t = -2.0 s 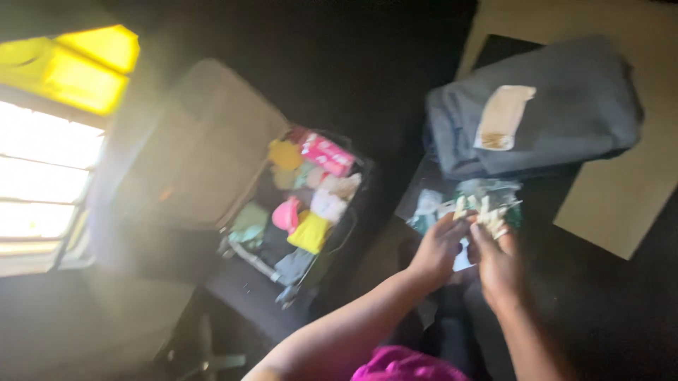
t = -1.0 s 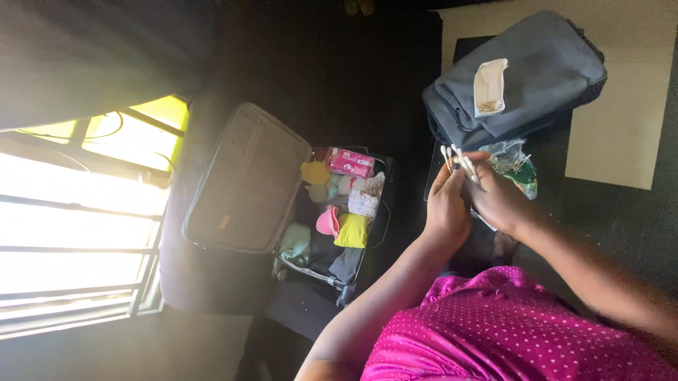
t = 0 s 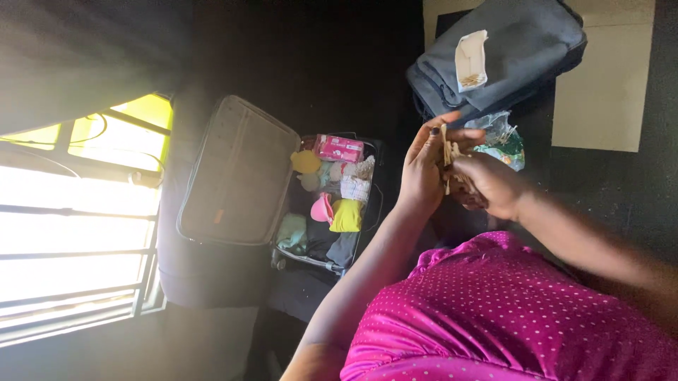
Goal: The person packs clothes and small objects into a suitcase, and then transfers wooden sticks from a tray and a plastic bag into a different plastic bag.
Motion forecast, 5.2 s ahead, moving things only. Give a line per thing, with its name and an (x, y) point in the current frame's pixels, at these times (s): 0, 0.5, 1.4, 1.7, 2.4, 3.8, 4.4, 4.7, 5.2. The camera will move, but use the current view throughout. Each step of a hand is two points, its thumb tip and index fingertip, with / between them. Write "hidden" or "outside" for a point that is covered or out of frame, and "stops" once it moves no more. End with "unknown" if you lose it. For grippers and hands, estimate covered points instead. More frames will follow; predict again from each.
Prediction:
bunch of cotton swabs: (453, 164) (455, 173) (461, 177) (464, 185) (475, 196) (457, 156) (456, 167) (452, 163) (456, 88)
left hand: (433, 129)/(454, 114) (439, 133)/(453, 142) (442, 139)/(464, 143) (440, 150)/(465, 145) (445, 157)/(475, 145) (452, 156)/(450, 125) (456, 159)/(451, 133) (438, 155)/(431, 139) (433, 119)/(441, 118)
right hand: (452, 159)/(449, 175) (449, 162)/(442, 160) (449, 156)/(444, 158) (451, 163)/(446, 172) (445, 172)/(453, 184) (482, 120)/(442, 128) (467, 142)/(453, 154) (461, 141)/(452, 153) (456, 91)/(459, 84)

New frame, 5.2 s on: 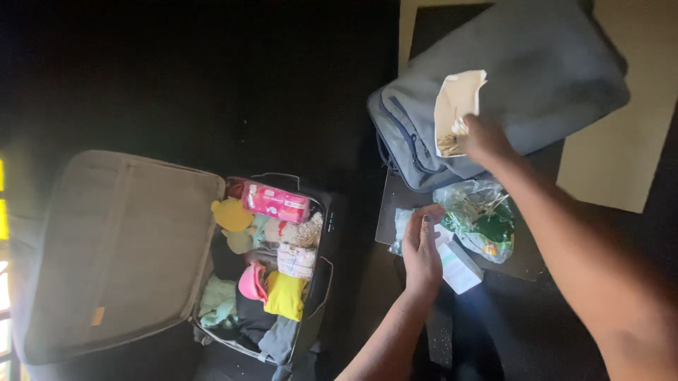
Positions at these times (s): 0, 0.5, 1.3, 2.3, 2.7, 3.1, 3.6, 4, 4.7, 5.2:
bunch of cotton swabs: hidden hidden hidden hidden hidden hidden hidden hidden (478, 216) (464, 212)
clear and green plastic bag: (478, 217) (478, 217) (478, 217) (478, 217) (478, 217) (478, 217) (472, 203) (469, 204) (469, 222) (462, 211)
left hand: (427, 218)/(439, 212) (432, 192)/(442, 186) (447, 149)/(444, 119) (437, 148)/(444, 115) (444, 144)/(445, 129) (445, 141)/(446, 127) (453, 142)/(446, 130) (460, 138)/(451, 116) (451, 245)/(456, 225) (452, 245)/(460, 234)
right hand: (458, 137)/(463, 126) (463, 149)/(453, 133) (464, 138)/(457, 119) (463, 137)/(450, 111) (460, 138)/(460, 135) (461, 134)/(459, 123) (493, 175)/(492, 165) (497, 195)/(494, 187) (481, 233)/(483, 235) (467, 216)/(476, 207)

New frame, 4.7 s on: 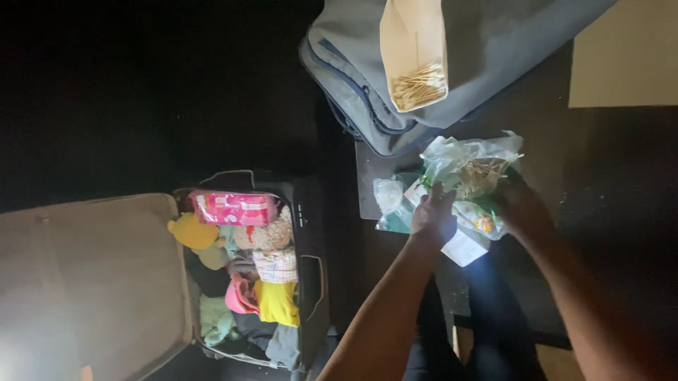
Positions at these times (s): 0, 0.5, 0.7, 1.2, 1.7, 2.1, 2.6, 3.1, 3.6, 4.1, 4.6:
bunch of cotton swabs: (482, 173) (466, 164) (466, 163) (465, 162) (473, 165) (469, 163) (465, 154) (458, 155) (442, 150) (445, 166) (490, 263)
clear and green plastic bag: (472, 180) (462, 166) (461, 162) (461, 174) (458, 176) (457, 167) (458, 167) (458, 167) (464, 167) (482, 162) (482, 162)
left hand: (451, 220)/(455, 192) (452, 220)/(462, 203) (453, 214)/(458, 198) (455, 210)/(453, 188) (451, 210)/(447, 189) (457, 191)/(440, 153) (462, 176)/(455, 143) (459, 172)/(451, 155) (435, 162)/(427, 145) (445, 181)/(449, 174) (499, 253)/(506, 251)
right hand: (488, 196)/(491, 195) (470, 169)/(480, 155) (463, 161)/(462, 147) (467, 165)/(471, 150) (472, 170)/(471, 164) (464, 170)/(469, 162) (465, 174)/(469, 145) (477, 170)/(476, 154) (467, 175)/(466, 157) (476, 186)/(468, 170) (540, 270)/(504, 212)

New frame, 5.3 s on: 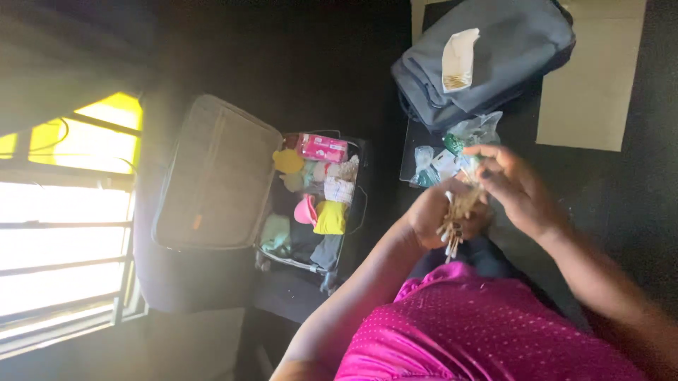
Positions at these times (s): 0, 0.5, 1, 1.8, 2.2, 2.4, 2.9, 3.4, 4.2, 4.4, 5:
bunch of cotton swabs: (458, 212) (451, 229) (438, 235) (444, 233) (464, 217) (474, 220) (466, 214) (438, 215) (463, 230) (468, 226) (468, 236)
left hand: (468, 185)/(482, 199) (452, 208)/(469, 224) (441, 216)/(456, 230) (448, 209)/(464, 213) (470, 199)/(483, 205) (480, 204)/(492, 197) (467, 195)/(480, 181) (435, 197)/(456, 190) (479, 218)/(488, 223) (481, 227)/(496, 236) (473, 218)/(495, 230)
right hand: (485, 172)/(469, 154) (480, 192)/(464, 185) (470, 205)/(454, 186) (507, 208)/(501, 205) (520, 218)/(513, 213) (500, 218)/(503, 211) (483, 218)/(493, 200) (449, 228)/(457, 222) (458, 195)/(452, 185) (474, 187)/(465, 182) (489, 190)/(482, 189)

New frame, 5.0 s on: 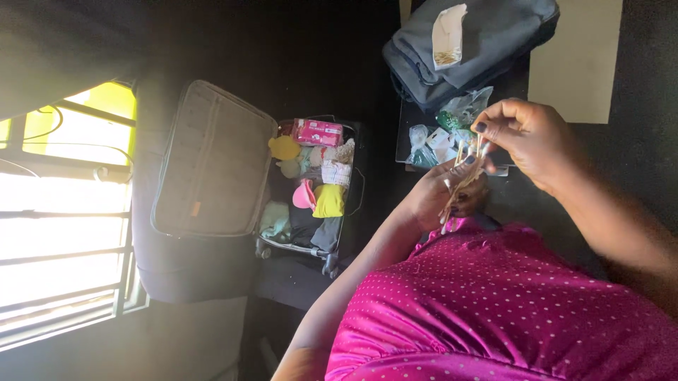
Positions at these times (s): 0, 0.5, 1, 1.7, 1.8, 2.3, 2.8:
bunch of cotton swabs: (463, 178) (455, 177) (423, 156) (411, 146) (410, 144) (410, 137) (415, 145)
left hand: (466, 158)/(489, 169) (450, 142)/(472, 167) (405, 126)/(431, 143) (386, 119)/(415, 128) (383, 118)/(412, 129) (396, 118)/(413, 123) (413, 127)/(430, 137)
right hand: (481, 130)/(474, 131) (469, 140)/(468, 140) (456, 175)/(455, 147) (449, 178)/(450, 172) (448, 183)/(446, 172) (440, 176)/(443, 174) (423, 170)/(431, 132)

